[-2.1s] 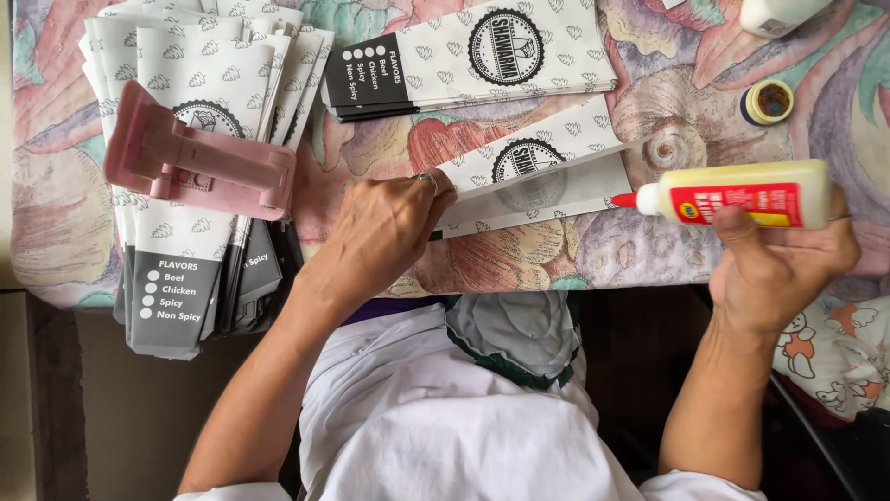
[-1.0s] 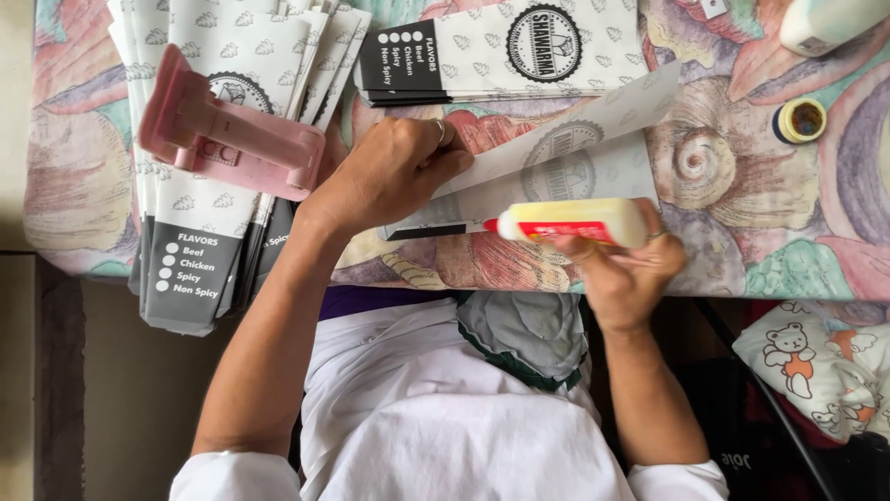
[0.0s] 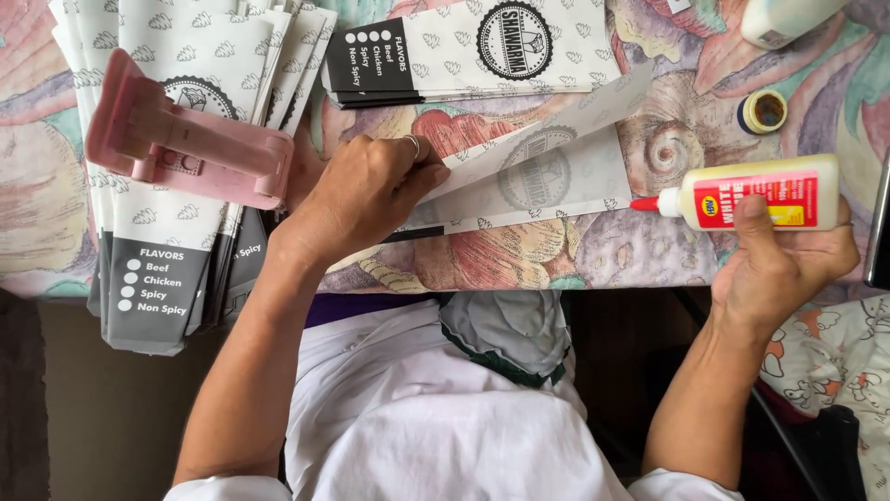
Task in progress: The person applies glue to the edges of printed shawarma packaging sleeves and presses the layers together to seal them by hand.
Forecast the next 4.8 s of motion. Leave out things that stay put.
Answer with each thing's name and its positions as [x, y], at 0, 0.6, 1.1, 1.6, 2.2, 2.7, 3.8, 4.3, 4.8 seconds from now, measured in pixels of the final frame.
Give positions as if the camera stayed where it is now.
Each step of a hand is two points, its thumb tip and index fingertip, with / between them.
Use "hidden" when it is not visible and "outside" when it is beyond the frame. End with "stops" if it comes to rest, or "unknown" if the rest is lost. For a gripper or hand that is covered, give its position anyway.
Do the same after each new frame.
white glue bottle with red nozzle: [747, 196] [727, 178] [717, 181] stops
printed shawarma sleeve: [508, 178] [500, 181] [500, 179] [483, 204] [481, 206] [455, 265] [175, 201] [160, 189] [160, 189]
printed shawarma sleeve: [473, 49] [473, 49] [473, 49] [473, 49] [473, 49] [473, 49] [473, 49] [485, 109] [498, 194]
left hand: [437, 169]/[389, 187] [459, 222]/[470, 188] [475, 213]/[473, 182] [461, 227]/[464, 194] [454, 266]/[404, 169] [454, 296]/[461, 282] [134, 187]/[124, 164] [117, 183]/[84, 172] [451, 236]/[453, 206]
right hand: [743, 194]/[791, 185] [734, 162]/[786, 130] [544, 207]/[542, 200] [472, 272]/[489, 186] [531, 233]/[598, 134] [537, 182]/[553, 107] [212, 173]/[228, 119] [528, 138]/[502, 112] [690, 199]/[740, 155]

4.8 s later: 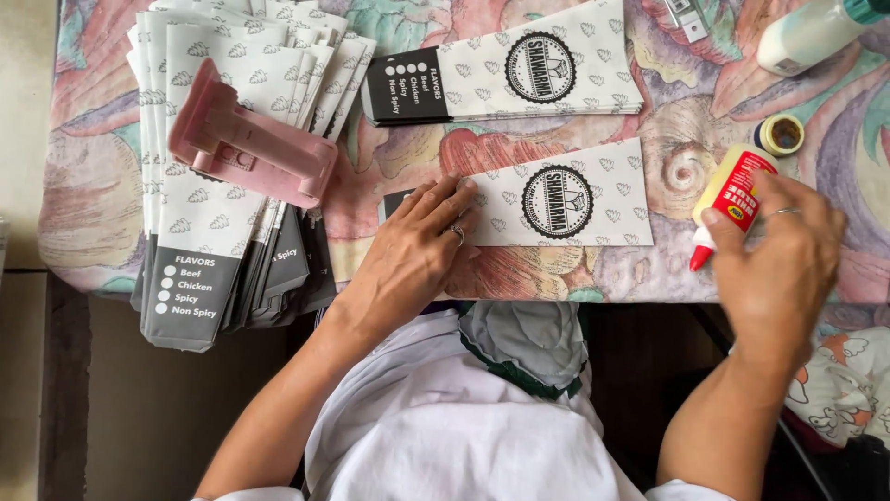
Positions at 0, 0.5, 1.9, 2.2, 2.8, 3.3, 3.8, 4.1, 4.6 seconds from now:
white glue bottle with red nozzle: [733, 195] [798, 218] [541, 238] [487, 235] [733, 212] stops
printed shawarma sleeve: [519, 206] [531, 196] [531, 187] [532, 185] [523, 203] [524, 197] [522, 203] [521, 204] [505, 261]
left hand: [473, 244]/[476, 216] [474, 222]/[472, 222] [464, 178]/[447, 187] [463, 175]/[449, 188] [504, 230]/[488, 196] [507, 234]/[481, 221] [458, 282]/[406, 200] [523, 317]/[515, 232] [482, 302]/[492, 288]
right hand: [706, 215]/[755, 173] [766, 228]/[804, 212] [526, 254]/[565, 235] [485, 251]/[518, 229] [751, 193]/[784, 176] [529, 227]/[530, 169] [574, 212]/[600, 140] [578, 213]/[611, 139] [480, 151]/[472, 104]

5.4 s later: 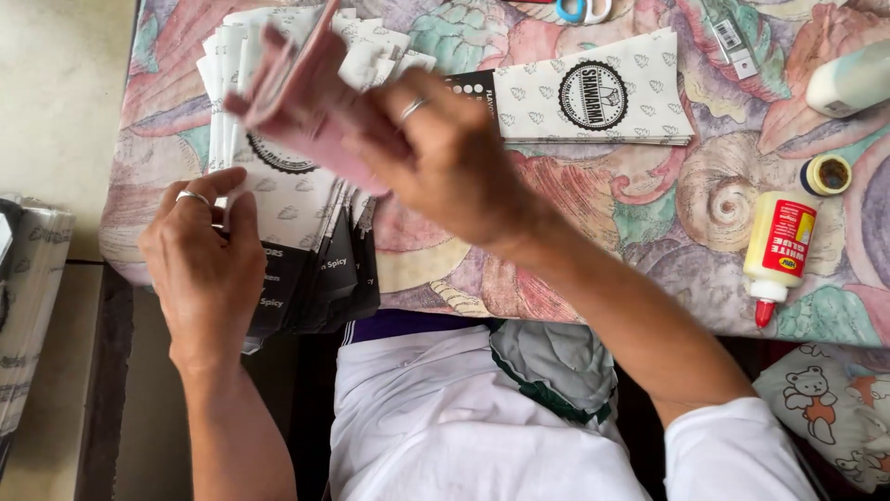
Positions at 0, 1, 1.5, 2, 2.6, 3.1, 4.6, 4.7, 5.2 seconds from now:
white glue bottle with red nozzle: [780, 248] [780, 248] [811, 252] [735, 258] [789, 261] [588, 257] [789, 238] stops
pink plastic stand: [317, 109] [329, 144] stops
printed shawarma sleeve: [556, 102] [565, 222] [563, 220] [574, 216] [576, 216] [574, 205] [564, 221] [564, 219] [554, 226]
left hand: [240, 195]/[241, 175] [522, 265]/[528, 230] [528, 260]/[533, 234] [520, 217]/[505, 226] [515, 212]/[498, 220] [516, 198]/[499, 209] [536, 252]/[543, 223] [526, 253]/[548, 226] [559, 323]/[561, 255]
right hand: [351, 131]/[371, 113] [637, 259]/[642, 216] [774, 256]/[806, 238] [720, 260]/[753, 252] [765, 260]/[795, 267] [566, 274]/[597, 257] [642, 308]/[697, 231] [654, 297]/[723, 231] [587, 258]/[587, 177]

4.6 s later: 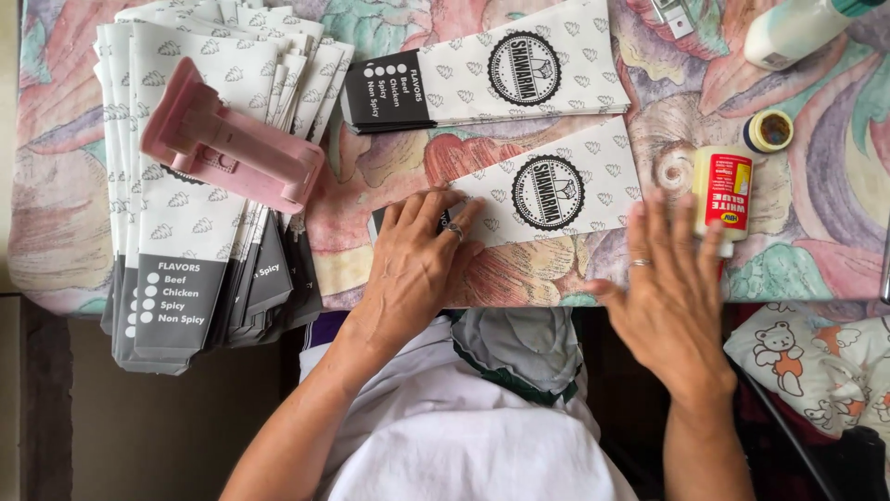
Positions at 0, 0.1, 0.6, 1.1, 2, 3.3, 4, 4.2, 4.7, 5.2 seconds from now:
white glue bottle with red nozzle: [723, 196] [723, 196] [723, 196] [723, 196] [723, 196] [723, 204] [649, 227] [709, 226] [709, 231] [505, 233]
pink plastic stand: [234, 142] [234, 142] [234, 142] [234, 142] [206, 147] [217, 141] stops
printed shawarma sleeve: [510, 200] [510, 199] [501, 207] [470, 288] [202, 197] [190, 196] stops
printed shawarma sleeve: [487, 78] [487, 78] [487, 78] [487, 78] [487, 78] [518, 198] [528, 192] [528, 193] [529, 192] [530, 182]
left hand: [478, 236]/[482, 206] [468, 238]/[487, 208] [511, 306]/[504, 237] [436, 324]/[460, 317] [172, 227]/[158, 192] [466, 242]/[470, 221] [455, 201]/[447, 204] [453, 200]/[443, 204] [449, 195]/[436, 202] [439, 188]/[436, 193]
right hand: [587, 284]/[640, 199] [598, 271]/[665, 197] [525, 238]/[524, 153] [479, 140]/[486, 94] [237, 167]/[242, 123] [702, 215]/[773, 170] [641, 233]/[687, 226] [697, 226]/[748, 220] [696, 232]/[750, 232] [494, 251]/[531, 225]

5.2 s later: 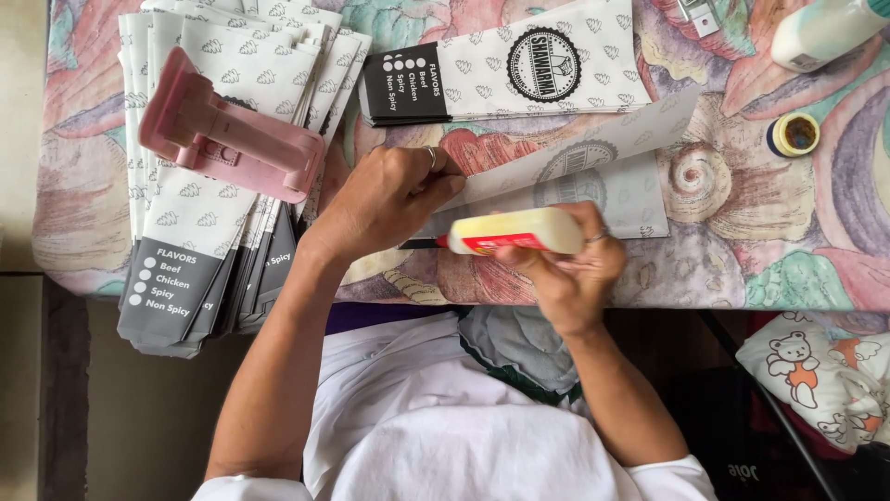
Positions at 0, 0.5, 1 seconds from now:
white glue bottle with red nozzle: [515, 232] [770, 206] [751, 207]
printed shawarma sleeve: [542, 181] [530, 200] [532, 198]
left hand: [449, 184]/[446, 190] [473, 241]/[472, 235] [474, 242]/[478, 243]
right hand: [502, 250]/[541, 224] [775, 188]/[813, 197] [616, 228]/[614, 231]

